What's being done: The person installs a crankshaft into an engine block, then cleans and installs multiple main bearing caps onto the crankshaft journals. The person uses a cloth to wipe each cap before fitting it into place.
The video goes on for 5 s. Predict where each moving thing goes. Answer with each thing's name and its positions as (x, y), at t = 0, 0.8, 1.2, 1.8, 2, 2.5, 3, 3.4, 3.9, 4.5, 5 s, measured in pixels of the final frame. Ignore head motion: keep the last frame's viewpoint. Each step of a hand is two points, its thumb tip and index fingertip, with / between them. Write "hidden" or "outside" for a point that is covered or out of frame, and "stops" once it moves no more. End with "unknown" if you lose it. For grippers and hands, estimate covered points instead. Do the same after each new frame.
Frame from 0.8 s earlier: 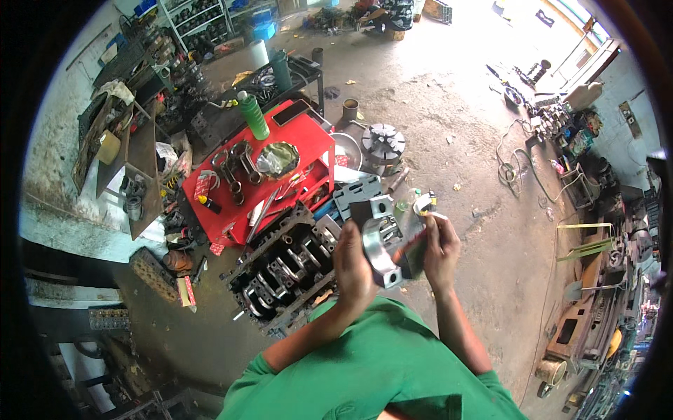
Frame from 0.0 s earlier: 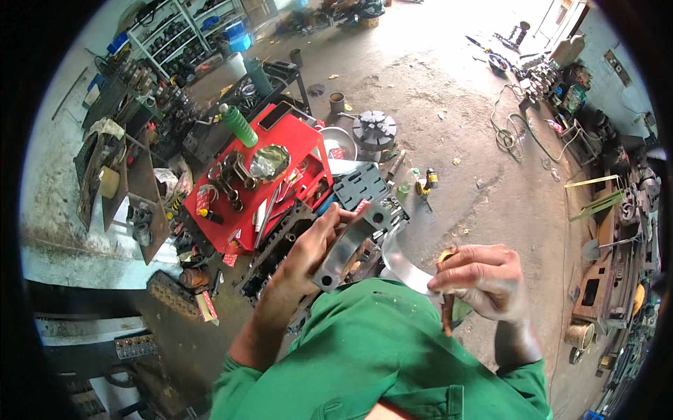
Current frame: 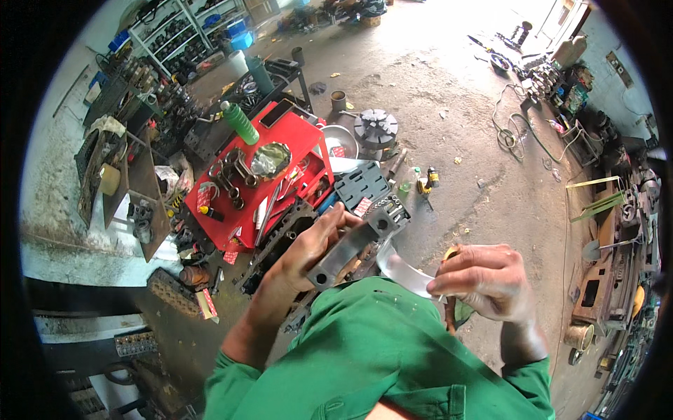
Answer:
metal main bearing cap: (348, 249) (353, 313) (356, 311) (354, 315) (355, 317) (356, 326) (366, 274) (386, 300) (387, 313) (335, 279) (328, 284)
curved silver bearing shell: (397, 269) (358, 313) (360, 312) (359, 315) (364, 318) (369, 327) hidden hidden hidden hidden hidden
olive cloth with orange trim: (456, 311) (422, 329) (423, 330) (421, 330) (432, 337) (444, 342) (434, 320) (410, 329) (404, 337) (398, 309) (394, 298)
left hand: (336, 204)/(368, 226) (382, 276)/(372, 313) (388, 279)/(375, 314) (384, 284)/(372, 313) (386, 287)/(369, 313) (381, 300)/(368, 328) (380, 297)/(370, 234) (387, 306)/(403, 275) (394, 325)/(435, 324) (333, 300)/(328, 273) (322, 299)/(319, 275)
right hand: (445, 292)/(431, 281) (413, 326)/(382, 320) (412, 330)/(382, 321) (406, 331)/(374, 317) (396, 328)/(382, 307) (392, 333)/(390, 319) (400, 306)/(384, 277) (405, 307)/(380, 280) (398, 315)/(384, 288) (360, 293)/(355, 269) (353, 296)/(344, 277)

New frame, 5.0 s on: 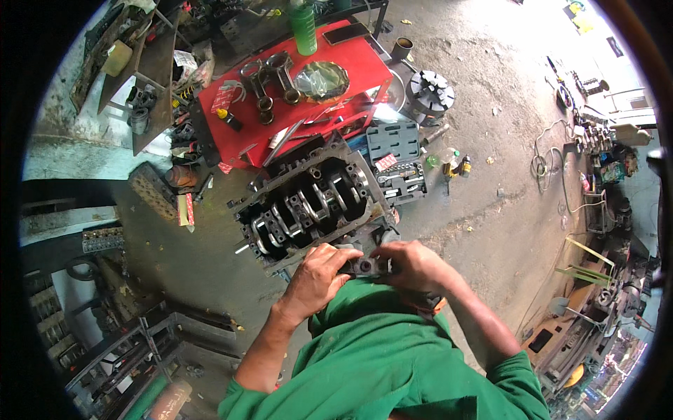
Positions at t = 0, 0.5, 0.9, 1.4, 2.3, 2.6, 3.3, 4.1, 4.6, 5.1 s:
metal main bearing cap: (367, 267) (339, 226) (329, 208) (331, 195) (328, 196) (328, 196) (328, 196) hidden hidden hidden
olive cloth with orange trim: (424, 300) (361, 273) (343, 251) (341, 236) (394, 299) (387, 300) (432, 255) (533, 250) hidden hidden
left hand: (350, 278)/(359, 252) (293, 236)/(278, 219) (260, 279)/(262, 282) (255, 273)/(258, 277) (256, 269)/(260, 271) (298, 293)/(296, 295) (351, 238)/(349, 231) (417, 248)/(417, 251) (491, 115)/(488, 112) (444, 101)/(441, 105)
right hand: (381, 282)/(377, 256) (348, 250)/(353, 237) (336, 227)/(342, 217) (335, 209)/(344, 203) (381, 280)/(387, 277) (387, 304)/(380, 298) (432, 256)/(438, 243) (532, 243)/(528, 239) (549, 153)/(548, 157) (517, 62)/(518, 65)

